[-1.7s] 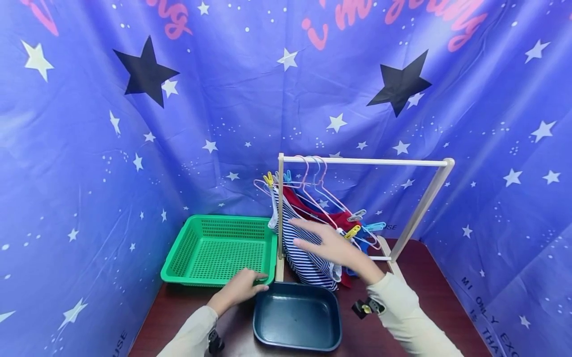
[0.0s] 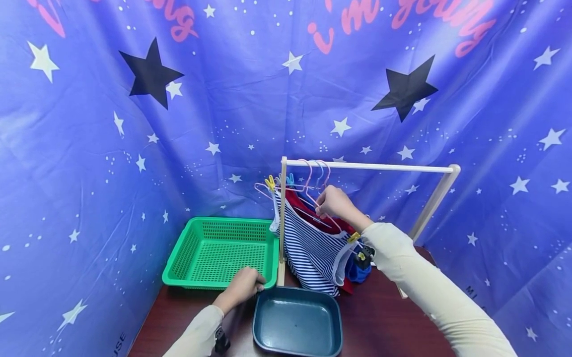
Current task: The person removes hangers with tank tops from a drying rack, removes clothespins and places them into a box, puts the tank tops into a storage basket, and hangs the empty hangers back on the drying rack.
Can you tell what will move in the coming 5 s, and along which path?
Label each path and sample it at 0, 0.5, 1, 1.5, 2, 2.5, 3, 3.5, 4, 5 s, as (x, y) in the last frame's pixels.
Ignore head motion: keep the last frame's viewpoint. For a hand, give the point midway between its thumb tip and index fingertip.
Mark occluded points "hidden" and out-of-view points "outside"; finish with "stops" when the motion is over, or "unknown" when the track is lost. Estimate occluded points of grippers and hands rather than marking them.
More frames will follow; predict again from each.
pink hanger: (307, 196) (307, 197) (307, 194) (314, 195) (327, 197) (339, 200) (351, 205) (366, 209) (374, 211) (322, 217)
navy and white striped tank top: (311, 249) (311, 249) (314, 247) (318, 250) (325, 252) (332, 255) (338, 257) (344, 261) (347, 261) (321, 265)
yellow clothespin: (271, 183) (271, 183) (271, 183) (276, 182) (287, 183) (293, 183) (301, 184) (314, 184) (316, 186) (267, 204)
yellow clothespin: (354, 237) (354, 237) (357, 234) (365, 236) (380, 242) (392, 247) (403, 255) (416, 265) (426, 266) (399, 247)
right hand: (324, 211) (324, 209) (326, 206) (334, 206) (349, 209) (361, 212) (371, 218) (385, 226) (393, 227) (349, 229)

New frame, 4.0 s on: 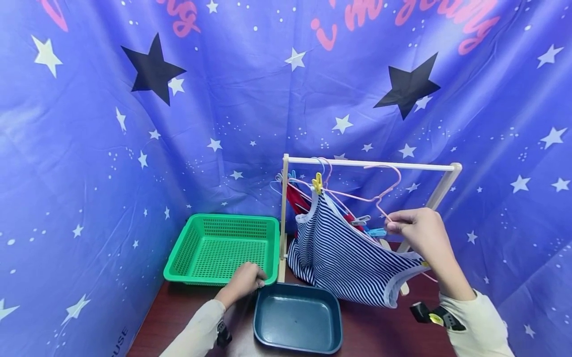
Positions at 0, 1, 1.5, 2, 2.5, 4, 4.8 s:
pink hanger: (375, 208) (324, 214) (312, 214) (321, 202) (314, 209) (307, 218) (305, 219)
navy and white striped tank top: (349, 258) (323, 262) (310, 258) (316, 248) (314, 252) (311, 258) (310, 261)
yellow clothespin: (318, 183) (269, 201) (261, 205) (273, 196) (268, 205) (260, 217) (258, 220)
yellow clothespin: (426, 264) (401, 245) (377, 236) (383, 218) hidden hidden hidden
left hand: (273, 283) (273, 283) (273, 283) (273, 282) (273, 282) (264, 215) (265, 218)
right hand: (394, 225) (350, 227) (336, 222) (343, 207) (339, 214) (330, 223) (329, 226)

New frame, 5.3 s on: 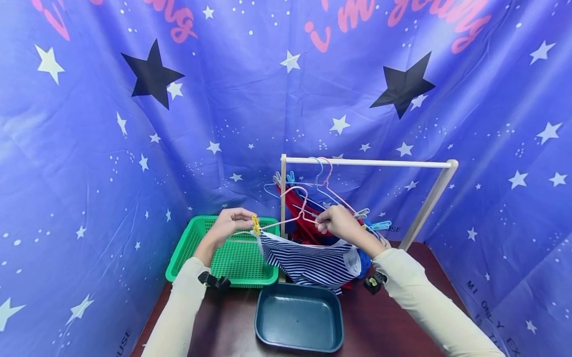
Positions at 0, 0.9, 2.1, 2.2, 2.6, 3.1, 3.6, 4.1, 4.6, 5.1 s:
pink hanger: (301, 221) (299, 221) (297, 223) (297, 223) (297, 220) (297, 218) (295, 220) (293, 221) stops
yellow clothespin: (256, 225) (255, 227) (251, 222) (251, 222) (269, 230) (302, 252) (320, 272) hidden hidden hidden
yellow clothespin: hidden hidden hidden hidden hidden hidden hidden (356, 224) (353, 225) (346, 238)
left hand: (262, 221) (261, 220) (256, 214) (257, 212) (276, 223) (313, 255) (330, 280) (330, 306) (328, 325) (321, 333)
right hand: (325, 227) (323, 226) (322, 226) (322, 226) (322, 224) (321, 224) (320, 223) (317, 225) stops

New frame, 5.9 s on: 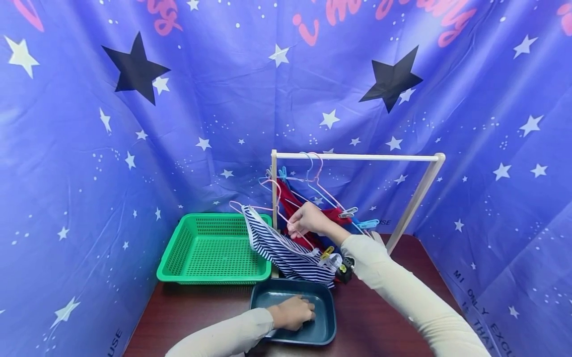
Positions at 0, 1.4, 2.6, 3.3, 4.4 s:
navy and white striped tank top: (286, 254) (271, 243) stops
yellow clothespin: (327, 254) (322, 253) (320, 258) (317, 260) hidden
left hand: (314, 326) (330, 256) (330, 260) (327, 258) (322, 257)

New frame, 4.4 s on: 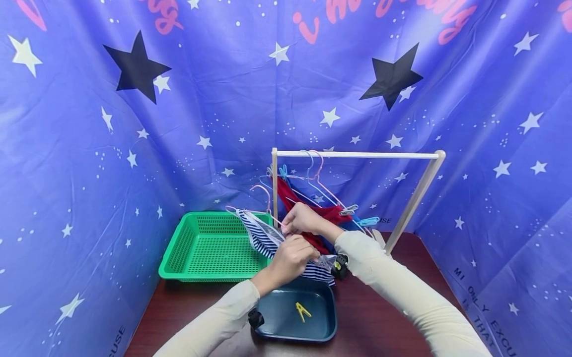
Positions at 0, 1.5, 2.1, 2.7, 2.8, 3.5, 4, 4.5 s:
navy and white striped tank top: (267, 240) (283, 251) (286, 251) (289, 253) stops
yellow clothespin: hidden (306, 284) (315, 296) (315, 300) (315, 299) (312, 298) (313, 306) (313, 306)
left hand: (323, 254) (317, 288) (326, 298) (326, 303) (325, 303) (317, 300) stops
right hand: (290, 233) (290, 232) (293, 229) (298, 227) (300, 226) stops

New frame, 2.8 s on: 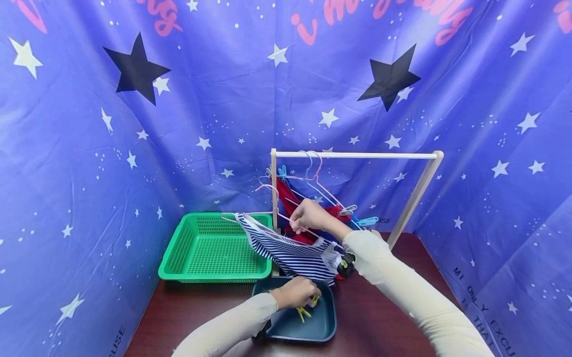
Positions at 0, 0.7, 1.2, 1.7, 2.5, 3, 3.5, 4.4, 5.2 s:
pink hanger: (275, 218) (278, 219) (279, 219) (279, 221) (279, 219) (281, 218) (282, 217) (282, 217) (289, 214)
left hand: (325, 304) (316, 300) (314, 305) (316, 303) (320, 296) (294, 244) (254, 211) (252, 218) (243, 213)
right hand: (299, 226) (302, 228) (302, 229) (301, 230) (302, 228) (304, 227) (305, 227) (306, 225) (313, 220)

